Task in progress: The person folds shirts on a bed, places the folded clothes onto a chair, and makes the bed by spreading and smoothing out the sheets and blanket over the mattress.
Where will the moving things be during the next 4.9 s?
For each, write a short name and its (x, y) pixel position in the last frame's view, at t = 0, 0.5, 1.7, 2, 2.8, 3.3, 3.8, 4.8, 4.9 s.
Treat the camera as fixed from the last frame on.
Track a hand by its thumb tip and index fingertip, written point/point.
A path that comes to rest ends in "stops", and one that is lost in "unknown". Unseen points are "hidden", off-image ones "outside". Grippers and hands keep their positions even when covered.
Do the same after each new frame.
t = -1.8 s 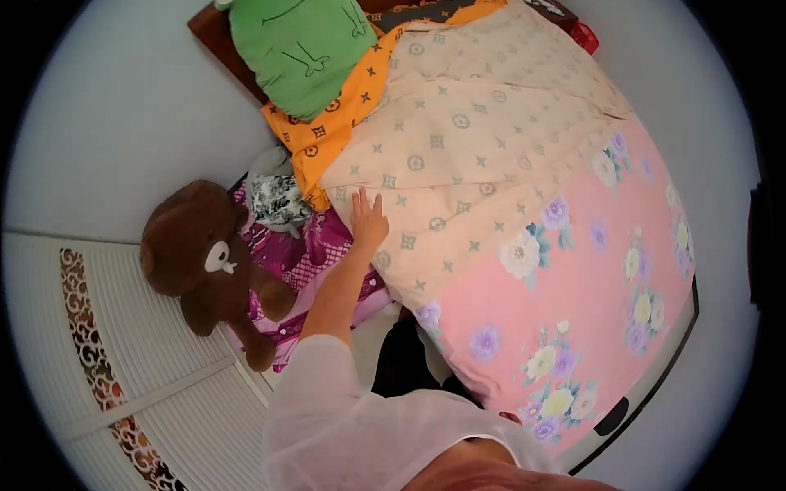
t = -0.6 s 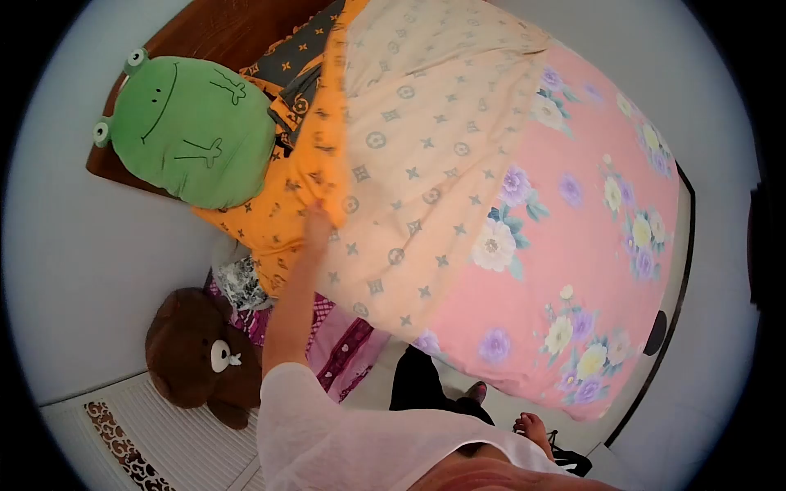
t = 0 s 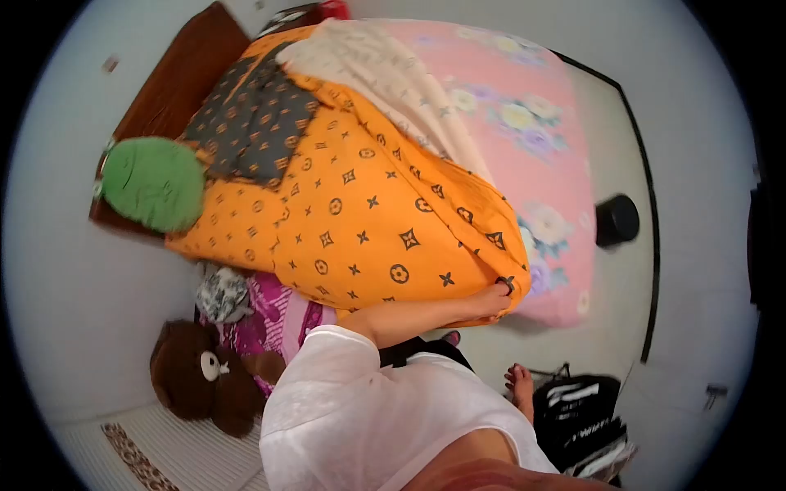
orange patterned bed sheet: (362, 203) (435, 193) (508, 177) (513, 172) (487, 147) (481, 108) (465, 89) (469, 67) (465, 69)
left hand: (506, 300)/(510, 301) (570, 286)/(571, 282) (584, 243)/(580, 243) (568, 189)/(565, 195) (598, 168)/(593, 166) (519, 113)/(523, 117) (565, 73)/(564, 76) (511, 73)/(514, 84) (509, 82)/(516, 89)
right hand: (515, 367)/(512, 365) (507, 384)/(503, 382) (605, 243)/(598, 247) (618, 257)/(612, 261) (580, 155)/(569, 138) (586, 139)/(583, 139) (571, 82)/(566, 85) (578, 61)/(578, 62) (580, 57)/(580, 59)

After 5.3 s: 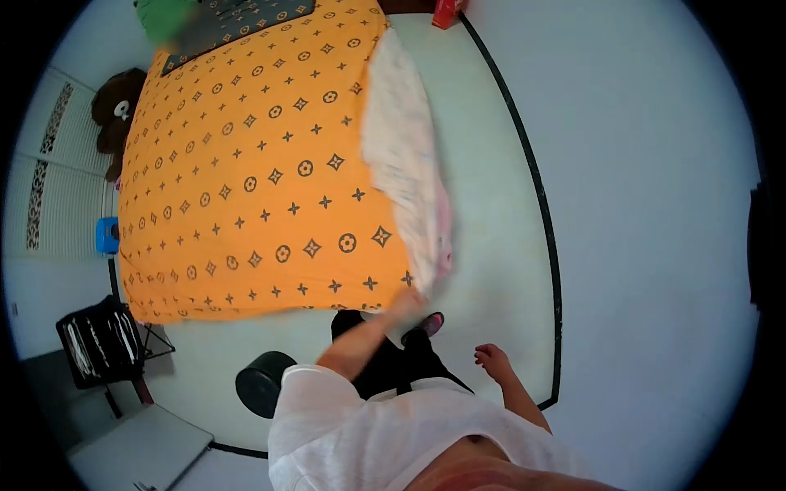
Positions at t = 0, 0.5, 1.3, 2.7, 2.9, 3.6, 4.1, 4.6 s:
orange patterned bed sheet: (270, 172) (305, 168) (303, 118) (234, 57) stops
left hand: (421, 304)/(419, 297) (447, 326)/(452, 316) (442, 280)/(442, 267) (342, 8)/(333, 11) (327, 23)/(316, 24) outside stops
right hand: (478, 354)/(478, 350) (508, 357)/(507, 356) (537, 260)/(534, 262) (389, 15)/(386, 18) (355, 13)/(344, 14) outside outside outside

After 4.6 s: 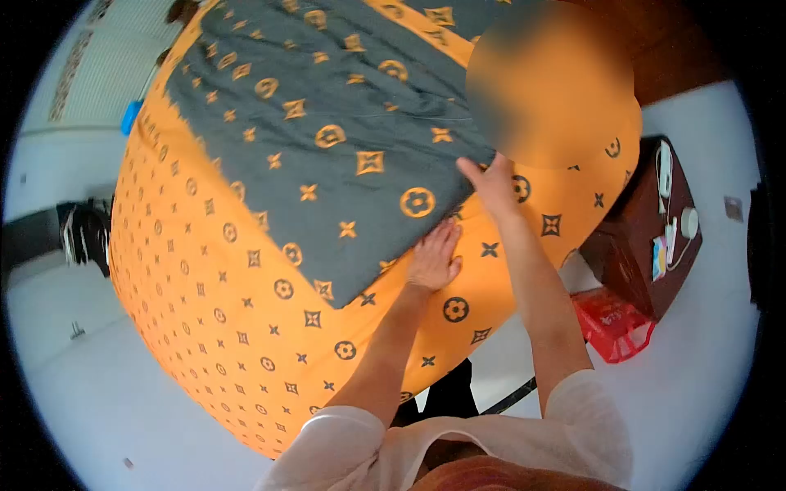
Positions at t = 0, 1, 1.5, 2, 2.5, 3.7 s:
dark gray patterned blanket: (332, 135) (244, 263) (258, 286) (265, 324) (295, 353) (281, 386)
left hand: (456, 258)/(453, 226) (227, 424)/(230, 405) (276, 408)/(289, 399) (217, 380)/(222, 370) (222, 441)/(220, 430) (229, 422)/(234, 414)
right hand: (463, 161)/(506, 135) (298, 484)/(292, 481) outside/(302, 490) outside outside outside

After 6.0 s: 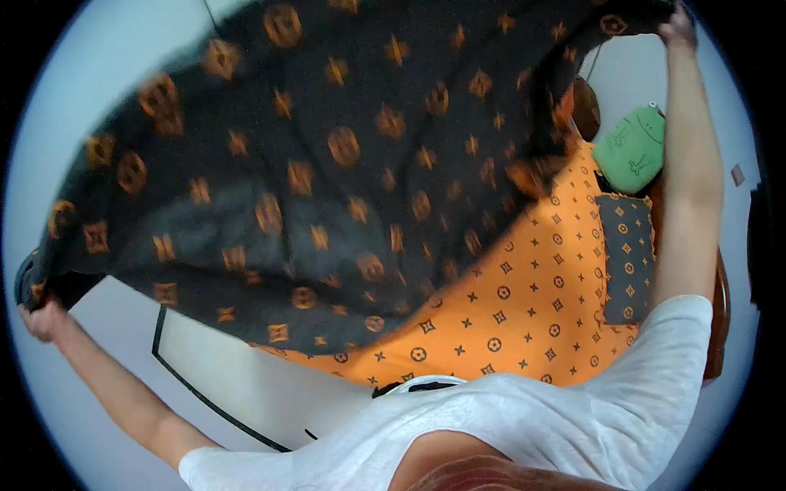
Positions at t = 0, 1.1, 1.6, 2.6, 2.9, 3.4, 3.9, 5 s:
dark gray patterned blanket: (332, 172) (388, 233) (365, 253) (318, 259) (419, 229) stops
left hand: (30, 299)/(30, 289) (388, 338)/(384, 335) (314, 407)/(311, 406) (231, 317)/(232, 318) (210, 357)/(212, 358) (166, 304)/(169, 302) (170, 239)/(175, 237) (285, 94)/(288, 95)

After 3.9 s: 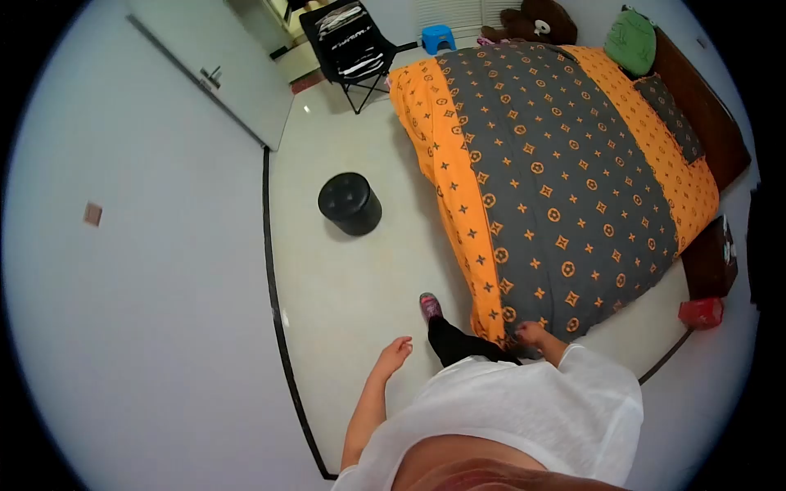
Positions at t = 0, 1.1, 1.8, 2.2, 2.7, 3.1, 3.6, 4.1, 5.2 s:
orange patterned bed sheet: (467, 203) (467, 203) (426, 92) (421, 85) (424, 90) (419, 203) stops
dark gray patterned blanket: (565, 190) (565, 190) (565, 190) (565, 190) (565, 190) (525, 130) (521, 138) (521, 131) (557, 83)
left hand: (405, 347)/(404, 339) (352, 92)/(352, 94) (390, 78)/(392, 82) (393, 73)/(394, 77) (387, 70)/(385, 72) (446, 52)/(449, 58) (413, 55)/(415, 60) outside/(428, 4) outside
right hand: (515, 334)/(516, 332) (472, 180)/(471, 185) (381, 105)/(384, 112) (386, 87)/(389, 93) (389, 89)/(391, 96) (429, 106)/(431, 115) (472, 157)/(471, 161) (520, 160)/(523, 167) (715, 164)/(714, 172)

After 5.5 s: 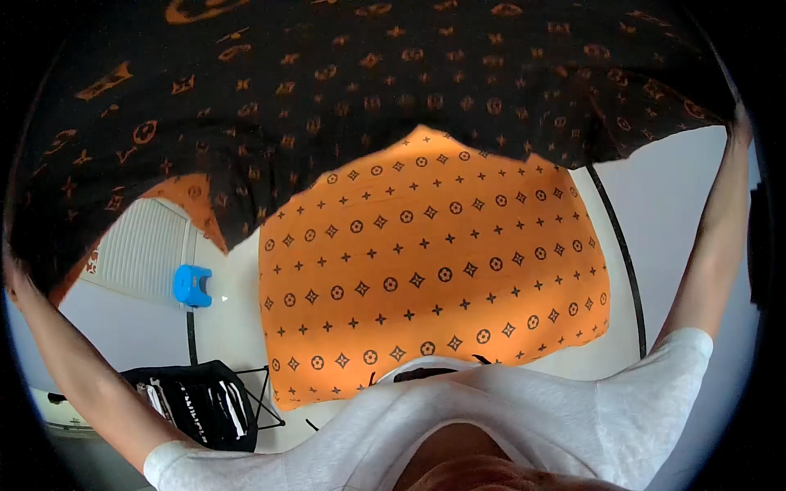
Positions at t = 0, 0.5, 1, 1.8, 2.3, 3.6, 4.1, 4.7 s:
orange patterned bed sheet: (430, 252) (430, 252) (430, 252) (358, 342) (352, 339) (364, 340) (364, 340) (374, 345)
dark gray patterned blanket: (368, 80) (410, 175) (407, 231) (412, 221) stops
left hand: (22, 213)/(29, 209) (157, 298)/(157, 301) (267, 334)/(264, 335) (348, 387)/(346, 387) (347, 393)/(349, 392) (346, 403)/(346, 407) (345, 406)/(345, 411) (348, 404)/(350, 406)

